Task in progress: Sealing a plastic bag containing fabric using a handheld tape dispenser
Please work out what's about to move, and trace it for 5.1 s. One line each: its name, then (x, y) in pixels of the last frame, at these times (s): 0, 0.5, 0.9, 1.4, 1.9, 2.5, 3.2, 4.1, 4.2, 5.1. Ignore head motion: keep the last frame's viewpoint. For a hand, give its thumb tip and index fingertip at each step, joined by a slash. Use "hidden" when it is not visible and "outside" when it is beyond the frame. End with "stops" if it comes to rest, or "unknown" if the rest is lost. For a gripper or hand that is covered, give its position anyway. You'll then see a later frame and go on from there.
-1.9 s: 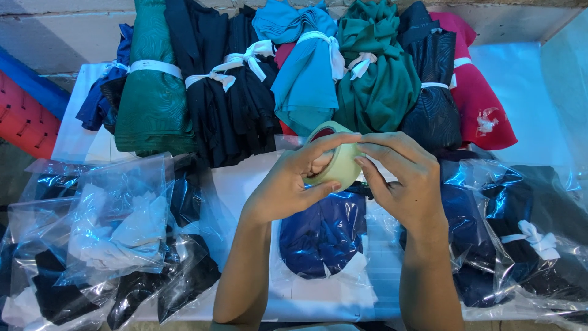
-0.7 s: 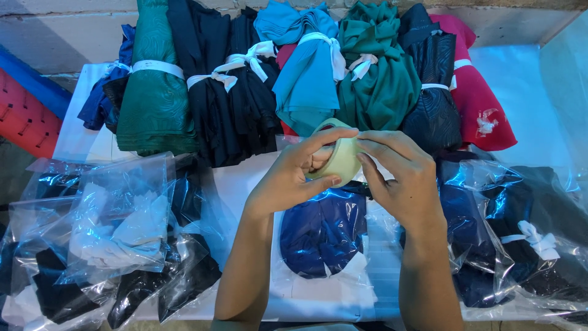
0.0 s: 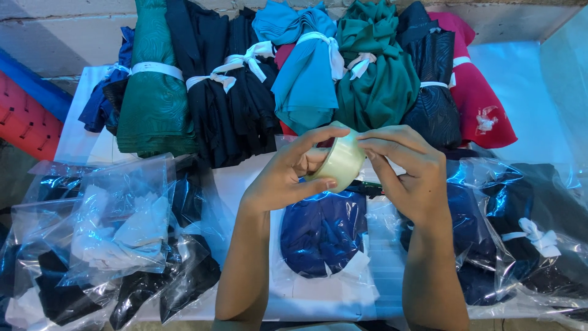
roll of clear packing tape: (336, 160) (332, 156) (334, 158) (331, 160) (321, 166) (322, 167) (329, 167) (343, 166) (344, 166) (337, 162)
left hand: (337, 186)/(346, 127) (338, 182)/(351, 131) (342, 184)/(355, 126) (342, 181)/(353, 124) (326, 179)/(334, 126) (325, 182)/(334, 127) (337, 183)/(347, 130) (351, 185)/(360, 133) (350, 184)/(360, 133) (343, 181)/(348, 128)
right hand: (367, 150)/(358, 139) (358, 158)/(351, 147) (358, 161)/(352, 146) (354, 154)/(349, 146) (336, 162)/(338, 156) (341, 165)/(336, 156) (353, 162)/(350, 169) (360, 170)/(358, 169) (358, 170)/(355, 168) (353, 165)/(349, 159)

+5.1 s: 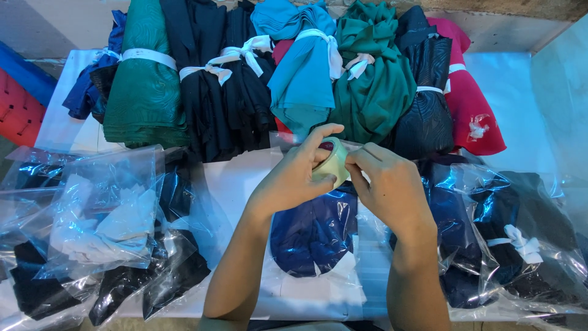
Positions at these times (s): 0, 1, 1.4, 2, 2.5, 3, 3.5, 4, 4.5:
roll of clear packing tape: (331, 163) (326, 161) (335, 163) (338, 167) (341, 180) stops
left hand: (336, 182)/(344, 129) (332, 183)/(341, 128) (342, 182)/(351, 133) (346, 187)/(353, 138) (355, 196)/(361, 148) (340, 193)/(353, 147) (364, 200)/(361, 157) (355, 214)/(363, 162) (346, 213)/(363, 160)
right hand: (347, 166)/(343, 160) (344, 163)/(340, 151) (352, 164)/(346, 154) (353, 164)/(349, 158) (364, 172)/(359, 173) (373, 164)/(362, 172) (369, 165)/(362, 175) (384, 159)/(380, 170) (380, 162)/(374, 171)

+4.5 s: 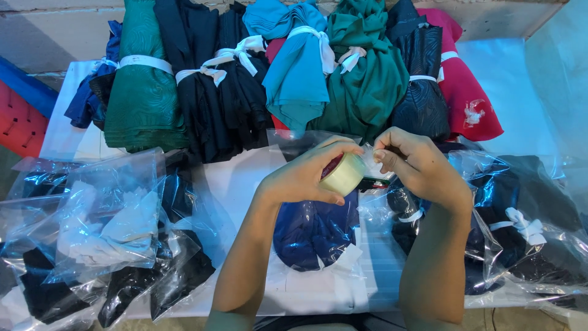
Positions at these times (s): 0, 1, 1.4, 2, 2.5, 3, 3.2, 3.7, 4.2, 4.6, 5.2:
roll of clear packing tape: (341, 173) (343, 178) (345, 186) (339, 207) (361, 201) (361, 220) (360, 212) (321, 173) (307, 165) (307, 156) (331, 168)
black thread snips with red and green trim: (369, 184) (369, 184) (369, 184) (369, 184) (369, 184) (369, 184) (369, 184) (369, 184) (357, 175) (366, 167) (362, 150)
strip of clear tape: (372, 161) (381, 157) (386, 161) (369, 181) hidden hidden hidden hidden (311, 140) hidden hidden
left hand: (348, 204)/(362, 151) (342, 211)/(365, 157) (340, 217)/(372, 157) (362, 207)/(373, 169) (366, 232)/(383, 211) (379, 238)/(398, 221) (378, 222)/(393, 210) (340, 152)/(349, 145) (308, 126)/(322, 126) (304, 125)/(316, 122) (340, 136)/(350, 130)
right hand: (379, 151)/(373, 160) (399, 143)/(394, 152) (403, 150)/(401, 154) (379, 182)/(377, 185) (390, 196)/(388, 197) (394, 206)/(391, 207) (393, 202)/(384, 193) (362, 177)/(360, 164) (359, 185)/(362, 178) (371, 170)/(370, 168) (359, 157)/(350, 138)

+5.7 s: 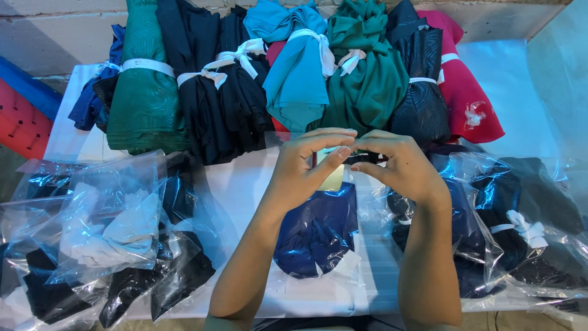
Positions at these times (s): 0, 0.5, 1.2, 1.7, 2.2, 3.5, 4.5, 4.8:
roll of clear packing tape: (329, 172) (332, 176) (341, 185) (343, 185) (250, 177) (221, 182) stops
black thread snips with red and green trim: (358, 157) (355, 157) (365, 156) (358, 162) (272, 157) (216, 176) stops
strip of clear tape: hidden (322, 138) (306, 111) (323, 113) (343, 128) (350, 134) (382, 109) (384, 109)
left hand: (348, 149)/(359, 138) (324, 139)/(336, 114) (306, 123)/(307, 97) (326, 133)/(326, 100) (352, 156)/(350, 108) (329, 130)/(357, 116) (326, 176)/(330, 162) (324, 174)/(325, 172)
right hand: (352, 165)/(343, 146) (350, 164)/(342, 147) (359, 165)/(362, 148) (352, 169)/(351, 161) (276, 171)/(270, 150) (373, 136)/(363, 140) (399, 113)/(383, 99) (400, 113)/(383, 100)

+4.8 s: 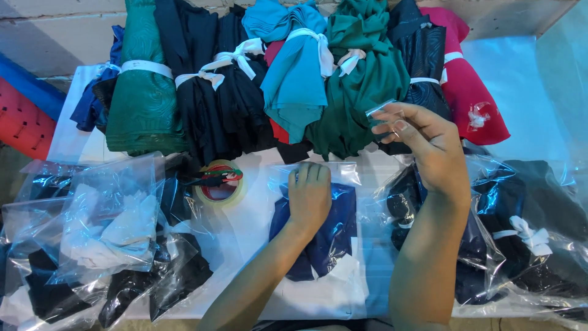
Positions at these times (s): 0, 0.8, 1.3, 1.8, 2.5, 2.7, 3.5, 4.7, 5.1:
clear plastic bag of navy fabric: (315, 228) (315, 220) (314, 217) (324, 211) stops
strip of clear tape: (384, 113) (369, 115) (367, 114) (328, 137) (325, 151) (328, 151) (331, 147) (326, 188) (323, 184)
left hand: (325, 177)/(326, 174) (344, 198)/(331, 171) (328, 190)/(325, 177) (331, 181)/(329, 177) (313, 178)/(314, 168) (318, 180)/(316, 164) (320, 186)/(319, 164) (311, 181)/(319, 165) (311, 179)/(319, 164)
right hand: (400, 118)/(383, 103) (381, 121)/(363, 107) (382, 120)/(365, 103) (336, 138)/(320, 135) (330, 155)/(318, 151) (332, 150)/(321, 146) (339, 159)/(329, 139) (321, 198)/(323, 198) (311, 206)/(318, 206)

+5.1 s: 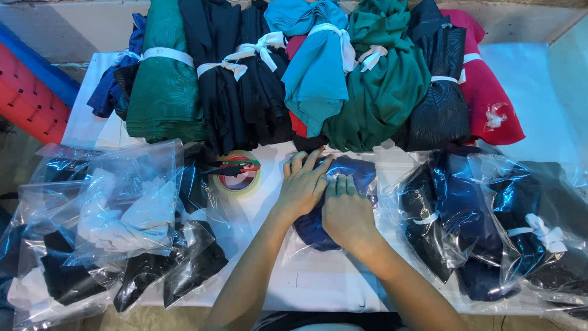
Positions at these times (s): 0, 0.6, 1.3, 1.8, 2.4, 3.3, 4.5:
right hand: (326, 199)/(332, 200) (315, 213)/(332, 186) (341, 211)/(338, 201) (333, 210)/(335, 207) (326, 206)/(335, 211) (337, 192)/(338, 197) (341, 205)/(341, 200)

